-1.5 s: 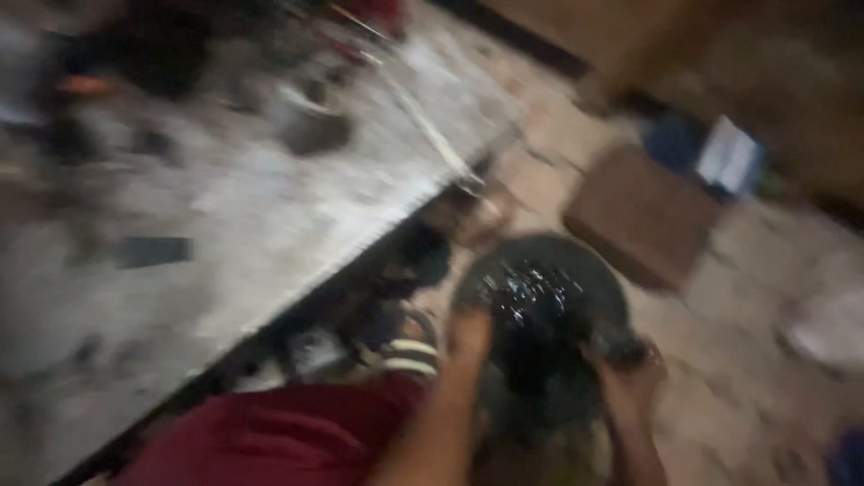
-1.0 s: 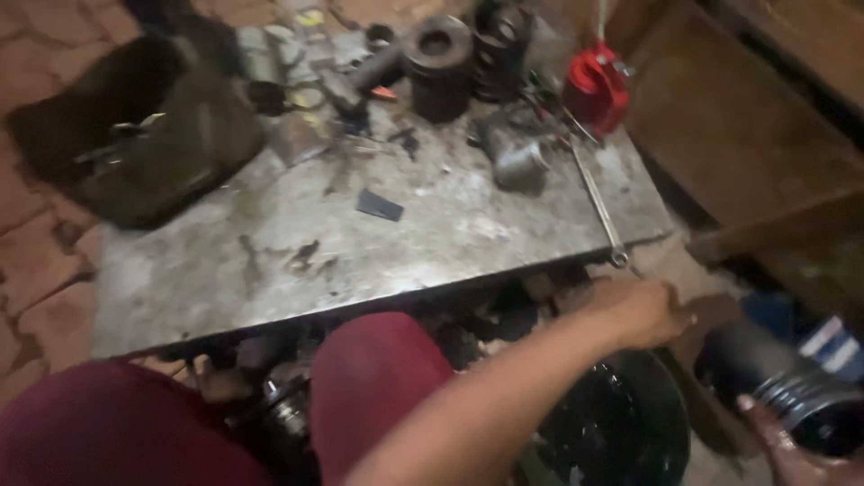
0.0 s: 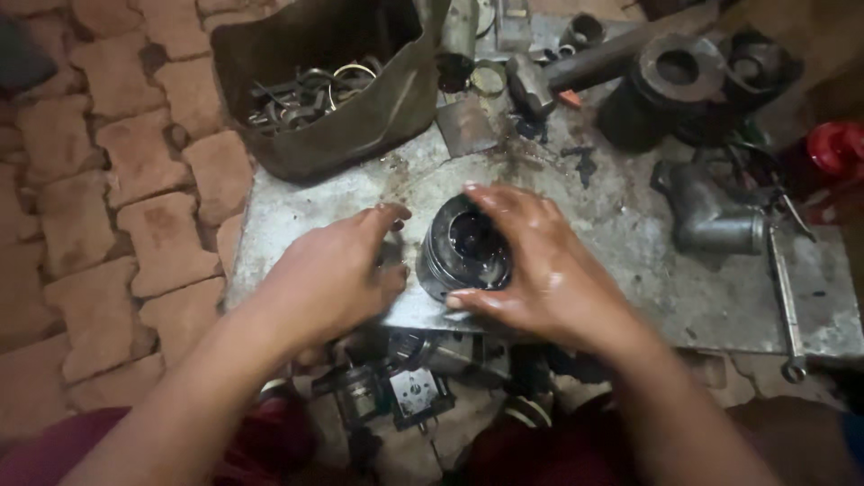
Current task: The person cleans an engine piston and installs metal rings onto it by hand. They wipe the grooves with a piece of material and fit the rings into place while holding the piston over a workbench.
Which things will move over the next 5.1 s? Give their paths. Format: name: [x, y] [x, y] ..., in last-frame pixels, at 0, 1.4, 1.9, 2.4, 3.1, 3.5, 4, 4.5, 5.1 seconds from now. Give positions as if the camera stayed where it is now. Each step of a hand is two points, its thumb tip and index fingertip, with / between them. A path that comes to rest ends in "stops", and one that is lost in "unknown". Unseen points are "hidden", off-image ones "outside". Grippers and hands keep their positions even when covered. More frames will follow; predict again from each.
grooved metal engine piston: [466, 251] [439, 208] [412, 207] [404, 252] [438, 269] [426, 278] [432, 283] [430, 278] [450, 286]
small dark piece of sandpaper: [479, 187] [479, 187] [479, 187] [562, 216] [561, 213] [558, 226] [533, 265] stops
left hand: [400, 278]/[397, 213] [449, 260]/[397, 115] [436, 259]/[351, 126] [396, 265]/[350, 191] [437, 292]/[390, 214] [425, 323]/[392, 231] [409, 316]/[395, 222] [406, 306]/[382, 221] [449, 331]/[398, 244]
right hand: [456, 309]/[469, 184] [587, 210]/[612, 173] [578, 230]/[599, 195] [568, 240]/[587, 202] [559, 237]/[565, 205] [545, 247]/[558, 221] [512, 283]/[526, 259] [514, 273]/[517, 251] [530, 275]/[521, 250]

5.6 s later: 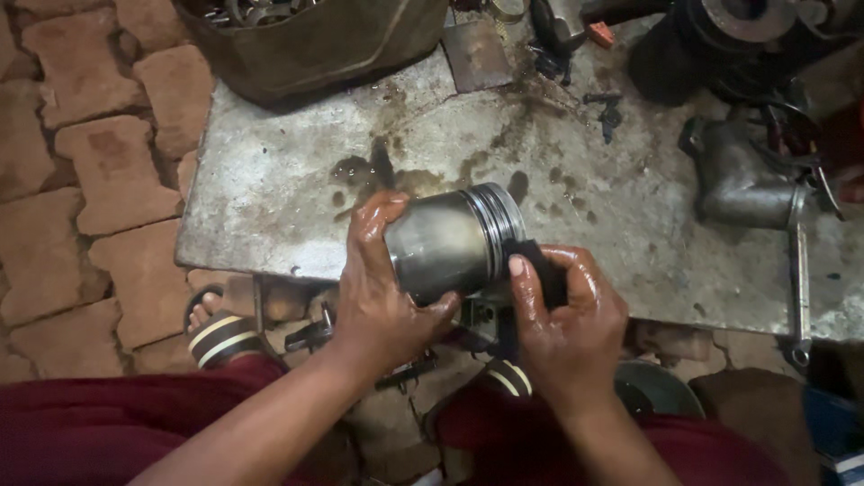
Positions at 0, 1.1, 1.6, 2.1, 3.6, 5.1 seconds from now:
grooved metal engine piston: [454, 244] [463, 242] [465, 241] [466, 245] [465, 245] [490, 262]
small dark piece of sandpaper: [537, 269] [527, 245] [535, 266] [538, 276] [531, 241] [557, 283]
left hand: [451, 292]/[395, 203] [469, 303]/[415, 215] [473, 301]/[415, 213] [466, 298]/[414, 213] [462, 316]/[439, 234] [483, 341]/[467, 229]
right hand: [518, 263]/[538, 258] [513, 243]/[537, 247] [515, 249]/[535, 253] [515, 253]/[537, 255] [519, 244]/[537, 245] [536, 266]/[552, 265]

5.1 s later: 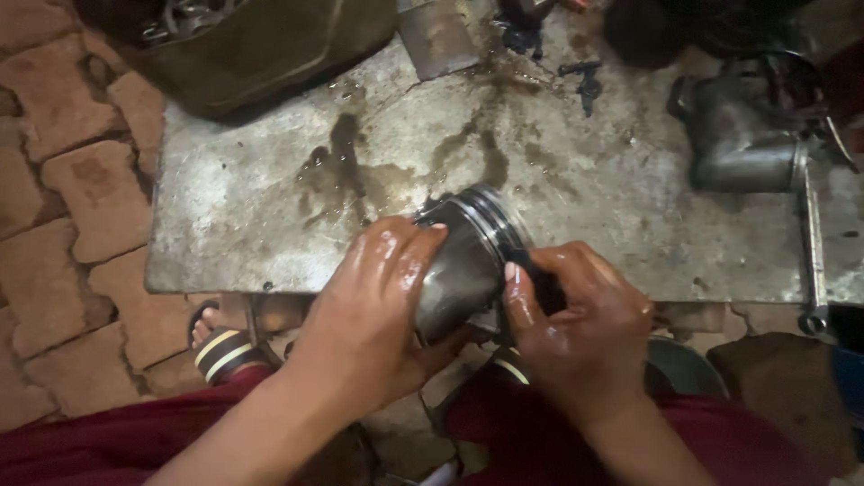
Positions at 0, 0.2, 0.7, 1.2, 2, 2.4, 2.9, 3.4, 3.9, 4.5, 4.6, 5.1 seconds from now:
grooved metal engine piston: [462, 262] [463, 264] [467, 264] [460, 255] [466, 247] [462, 250] [464, 246] [465, 248] [470, 250] [469, 243] [471, 244] [478, 249]
small dark piece of sandpaper: [535, 279] [529, 265] [544, 277] [544, 278] [537, 280] [526, 277] [530, 256] [548, 263] [545, 276] [531, 247] [543, 268] [552, 284]
left hand: [463, 344]/[431, 230] [463, 345]/[449, 237] [468, 346]/[449, 236] [466, 331]/[432, 222] [462, 322]/[450, 245] [469, 321]/[453, 245] [468, 312]/[460, 252] [467, 310]/[459, 254] [465, 304]/[463, 257] [467, 296]/[468, 255] [466, 295]/[469, 256] [466, 312]/[470, 256]
right hand: [511, 262]/[528, 260] [510, 260]/[530, 253] [521, 269]/[549, 262] [525, 272]/[542, 263] [510, 257]/[533, 255] [503, 258]/[524, 255] [511, 254]/[531, 248] [520, 258]/[541, 252] [515, 255]/[538, 253] [512, 246]/[532, 237] [515, 254]/[535, 246] [521, 264]/[541, 259]

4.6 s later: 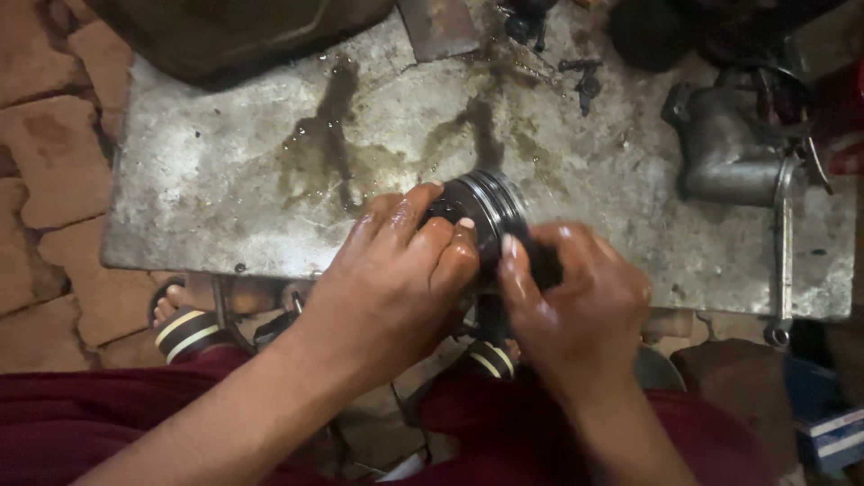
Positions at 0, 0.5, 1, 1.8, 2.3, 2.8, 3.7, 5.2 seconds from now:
grooved metal engine piston: [467, 229] [473, 235] [471, 232] [468, 238] [446, 239] [446, 226] [453, 232] [461, 225]
small dark piece of sandpaper: [537, 258] [545, 274] [543, 262] [571, 264] [514, 250] [512, 251] [503, 244] [504, 239]
left hand: [459, 282]/[464, 241] [456, 299]/[465, 241] [458, 295]/[468, 237] [435, 286]/[475, 250] [422, 312]/[433, 236] [503, 322]/[439, 206] [481, 319]/[459, 212] [503, 321]/[473, 206]
right hand: [510, 242]/[531, 235] [516, 252]/[536, 248] [517, 247]/[542, 242] [557, 271]/[561, 258] [535, 262]/[512, 233] [535, 271]/[508, 235] [533, 261]/[506, 229] [490, 268]/[490, 258]

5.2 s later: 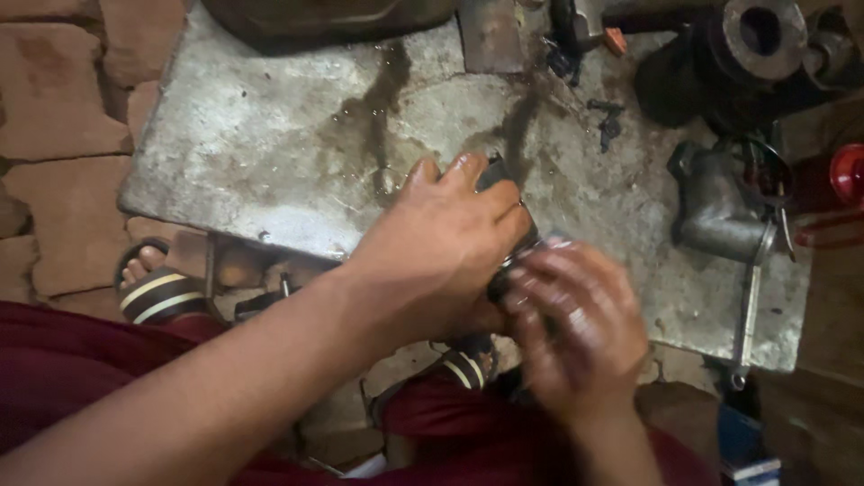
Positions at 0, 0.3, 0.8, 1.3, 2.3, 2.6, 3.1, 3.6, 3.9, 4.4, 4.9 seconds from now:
small dark piece of sandpaper: [547, 246] [545, 243] [565, 239] [568, 234] [549, 234] [553, 239] [550, 237] [531, 250] [528, 253] [537, 250] [540, 261]
left hand: [524, 323]/[514, 211] [524, 326]/[506, 223] [508, 322]/[501, 223] [493, 309]/[507, 219] [499, 315]/[507, 221] [493, 324]/[509, 219] [467, 327]/[502, 217] [473, 292]/[505, 214] [487, 298]/[510, 214] [474, 300]/[513, 209] [472, 326]/[504, 212]
right hand: [526, 270]/[531, 260] [528, 282]/[529, 263] [531, 280]/[536, 263] [532, 283]/[531, 265] [527, 277]/[530, 264] [554, 256]/[552, 244] [543, 265]/[543, 259] [512, 285]/[522, 280] [519, 278]/[527, 270] [527, 268]/[538, 261] [547, 274]/[551, 262]

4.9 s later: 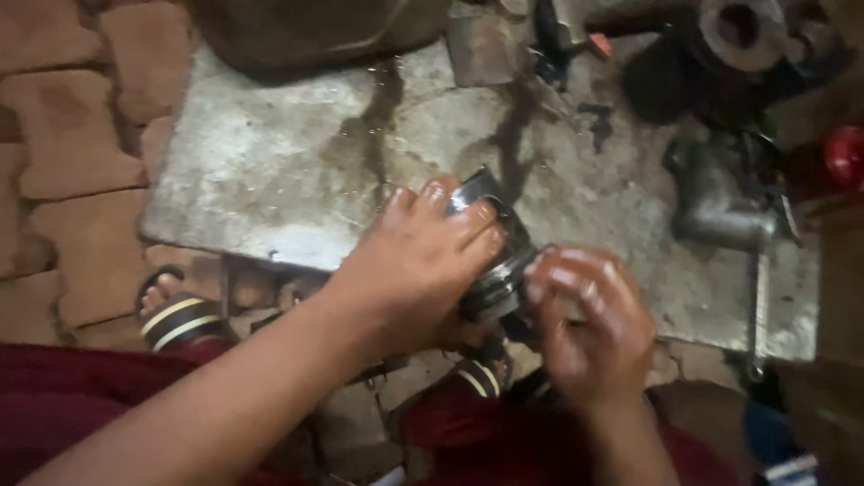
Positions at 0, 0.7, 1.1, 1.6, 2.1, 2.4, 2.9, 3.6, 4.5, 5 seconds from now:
small dark piece of sandpaper: [536, 265] [534, 258] [536, 252] [533, 253] [552, 260] [547, 269] [532, 290] [556, 272] [550, 281] [545, 275]
left hand: [474, 332]/[498, 219] [478, 322]/[497, 221] [485, 332]/[505, 215] [483, 322]/[503, 218] [451, 338]/[494, 221] [472, 335]/[501, 218] [463, 324]/[498, 221] [436, 273]/[507, 210] [459, 248]/[521, 203] [452, 234]/[511, 204]
right hand: [544, 277]/[546, 265] [520, 285]/[524, 279] [523, 268]/[524, 265] [528, 294]/[528, 288] [563, 278]/[556, 261] [547, 295]/[550, 275] [508, 323]/[511, 309] [559, 287]/[561, 277] [546, 297]/[552, 273] [527, 297]/[527, 284]

